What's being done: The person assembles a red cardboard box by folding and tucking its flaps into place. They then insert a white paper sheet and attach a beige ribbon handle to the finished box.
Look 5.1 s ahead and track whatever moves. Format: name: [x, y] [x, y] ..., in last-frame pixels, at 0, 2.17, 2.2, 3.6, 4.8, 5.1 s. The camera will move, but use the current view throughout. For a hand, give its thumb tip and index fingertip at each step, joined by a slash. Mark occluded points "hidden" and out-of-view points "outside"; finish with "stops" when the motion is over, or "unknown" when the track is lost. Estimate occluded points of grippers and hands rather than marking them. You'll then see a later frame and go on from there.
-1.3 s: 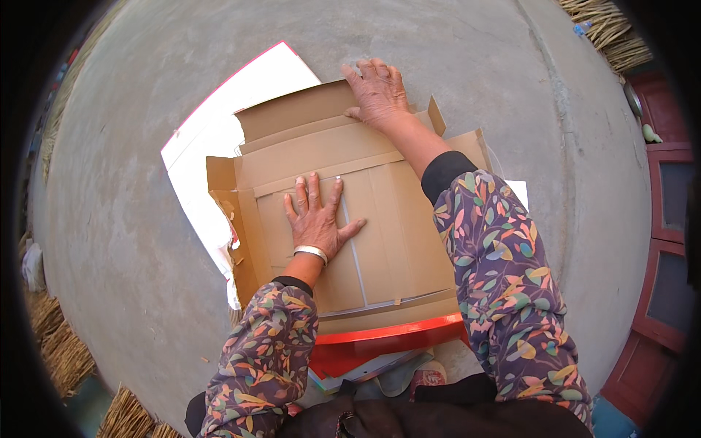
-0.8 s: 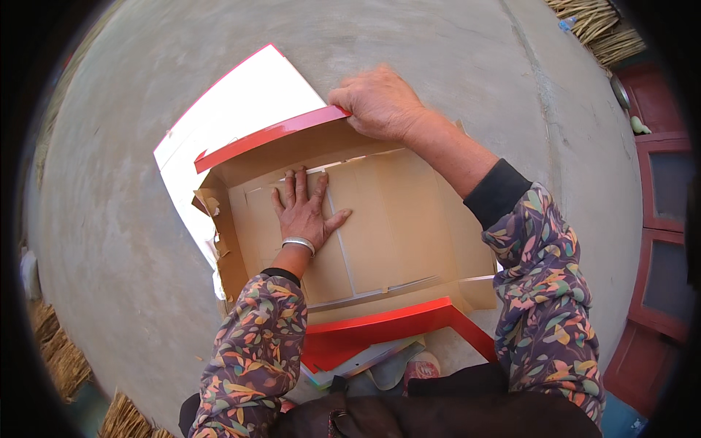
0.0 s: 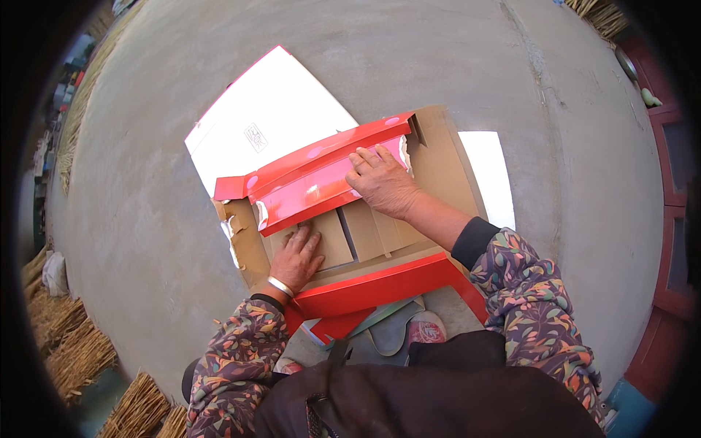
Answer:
flattened red cardboard box: [350, 214] [356, 239] [356, 240] [352, 224] [362, 224] [361, 222]
left hand: [320, 257]/[319, 232] [344, 236]/[344, 201] [343, 235]/[343, 200] [359, 251]/[346, 203] [351, 273]/[342, 207] [351, 268]/[340, 206]
right hand: [359, 184]/[355, 173] [404, 305]/[395, 270] [408, 313]/[400, 279] [378, 227]/[378, 215] [444, 263]/[438, 243] [437, 247]/[442, 237]

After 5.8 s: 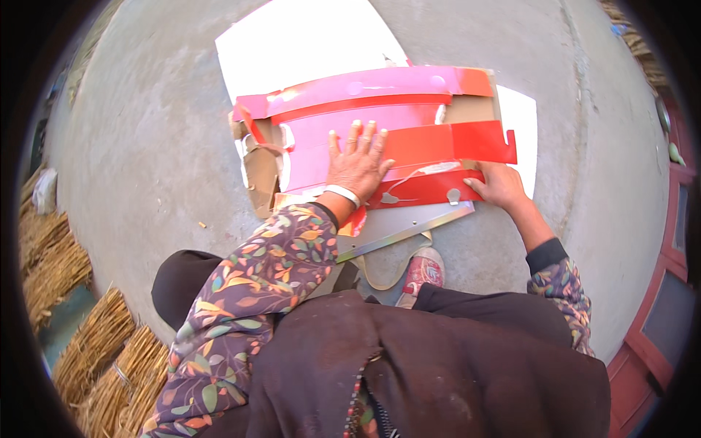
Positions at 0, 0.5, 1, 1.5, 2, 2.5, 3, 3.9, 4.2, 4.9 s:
flattened red cardboard box: [378, 142] [370, 135] [363, 142] [364, 141] [364, 144] [362, 147] [367, 149] [370, 145] stops
torn brown cardboard flap: hidden [249, 123] [249, 123] [249, 123] [249, 123] [254, 132] [259, 118] [321, 114] [284, 84] [322, 111]
left hand: [389, 160]/[382, 132] [393, 154]/[389, 128] [259, 187]/[269, 171] [274, 207]/[280, 188] [276, 210]/[272, 197] [282, 191]/[269, 187] [319, 180]/[318, 165] [303, 115]/[300, 117] [268, 81]/[266, 84] [299, 111]/[300, 108]
right hand: [469, 182]/[480, 173] [395, 187]/[394, 133] unknown

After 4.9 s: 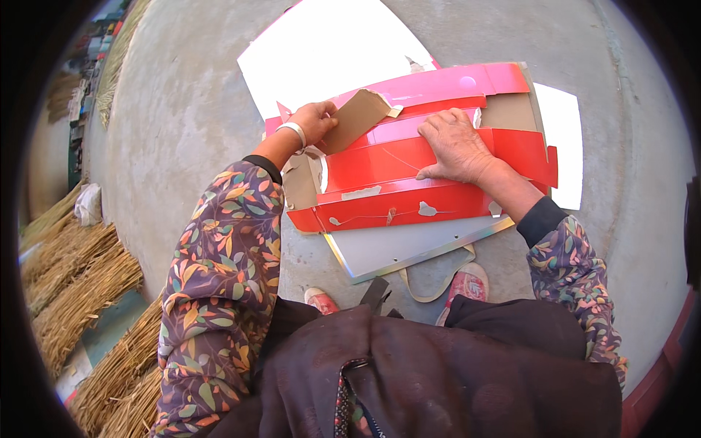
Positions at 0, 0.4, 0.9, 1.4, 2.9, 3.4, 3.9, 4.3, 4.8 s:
flattened red cardboard box: [407, 148] [409, 152] [406, 152] [406, 153] [406, 151] [424, 147] [410, 152] [412, 150] [417, 151]
torn brown cardboard flap: [355, 120] [359, 132] [367, 141] [364, 130] stops
left hand: [334, 122]/[336, 118] [337, 133]/[338, 130] [363, 139]/[344, 141] [311, 181]/[307, 168] [326, 196]/[313, 157] [359, 196]/[331, 159] [367, 191]/[336, 158] [361, 169]/[332, 141] [354, 166]/[322, 149]
right hand: [422, 174]/[426, 133] [418, 179]/[426, 147] [417, 180]/[427, 150] [417, 178]/[425, 149] [417, 163]/[423, 137] [429, 161]/[429, 127] [475, 154]/[481, 116] [472, 154]/[483, 119] [473, 156]/[479, 114]

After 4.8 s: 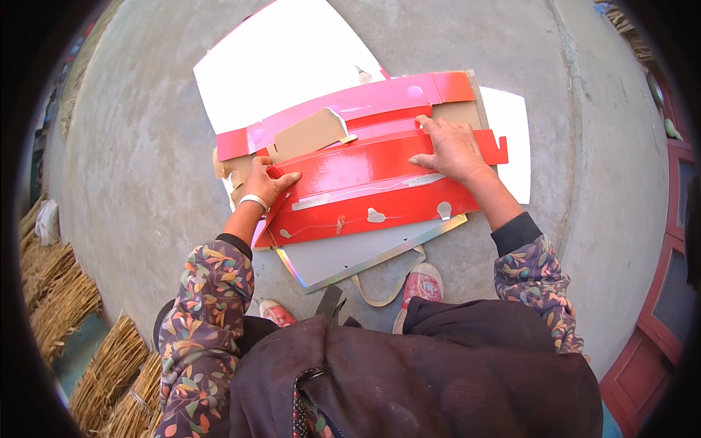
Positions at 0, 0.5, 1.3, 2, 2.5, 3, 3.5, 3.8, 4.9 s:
flattened red cardboard box: [361, 159] [354, 162] [356, 160] [364, 155] [368, 189] [365, 174] [382, 178] [381, 178] [542, 83]
pink and white gift box cover with ribbon handles: [287, 71] [287, 71] [287, 71] [287, 71] [287, 71] [287, 71] [287, 71] [287, 71] [316, 132]
torn brown cardboard flap: [310, 135] [310, 135] [315, 133] [338, 140] [338, 140] [336, 179] [350, 189] [358, 185] hidden
left hand: [300, 176]/[269, 161] [291, 170]/[275, 169] [307, 173]/[290, 122] [319, 174]/[316, 130] [320, 196]/[302, 127] [312, 172]/[299, 166] [322, 179]/[312, 183] [327, 174]/[318, 179] [360, 258]/[358, 212]
right hand: [416, 160]/[421, 120] [416, 156]/[429, 115] [422, 155]/[431, 133] [410, 146]/[413, 127] [408, 171]/[407, 154] [398, 133]/[399, 112] [421, 184]/[465, 165] [433, 178]/[455, 177] [613, 102]/[614, 97]

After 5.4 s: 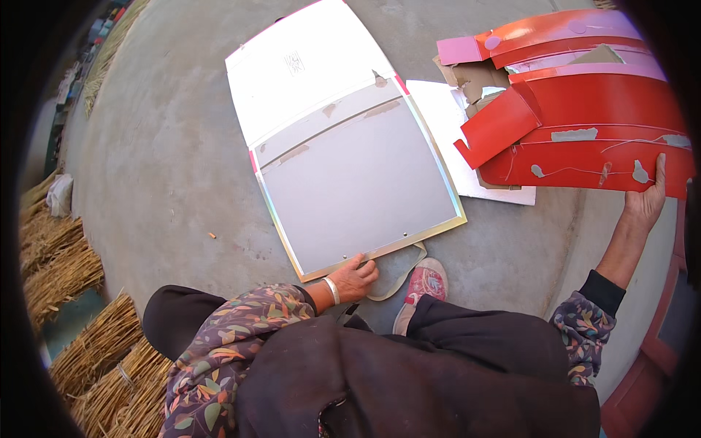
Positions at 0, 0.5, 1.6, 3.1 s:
flattened red cardboard box: [580, 104] [587, 104] [589, 100] [558, 151]
pink and white gift box cover with ribbon handles: [329, 137] [331, 141] [324, 132] [343, 114]
torn brown cardboard flap: [597, 57] [593, 53] [578, 43] [550, 81]
left hand: [362, 287]/[365, 281] [334, 308]/[312, 317] [354, 195]/[338, 154] [365, 147]/[344, 108]
right hand: [655, 153]/[660, 153] [659, 145]/[663, 146] [659, 130]/[659, 128] [657, 154]/[650, 141]

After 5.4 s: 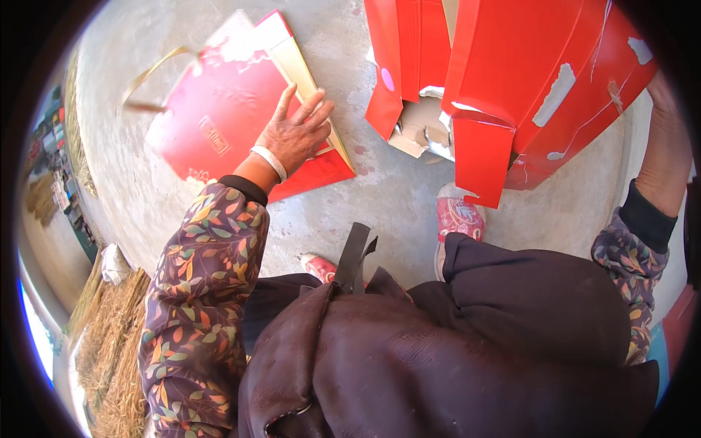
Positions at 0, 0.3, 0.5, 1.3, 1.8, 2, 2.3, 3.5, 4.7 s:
flattened red cardboard box: hidden hidden [524, 20] outside outside outside outside outside [386, 14]
pink and white gift box cover with ribbon handles: [241, 120] [259, 120] [273, 114] [257, 107] [269, 93] [282, 87] [296, 76] [273, 113] [208, 153]
torn brown cardboard flap: hidden hidden outside [333, 49] [376, 34] [391, 43] [443, 1] outside [332, 44]
left hand: [314, 149]/[320, 126] [314, 150]/[291, 111] [311, 131]/[280, 123] [301, 88]/[260, 85] [267, 125]/[245, 146] [266, 112]/[241, 133] [265, 113]/[243, 126] [337, 185]/[323, 159] [267, 183]/[219, 157]

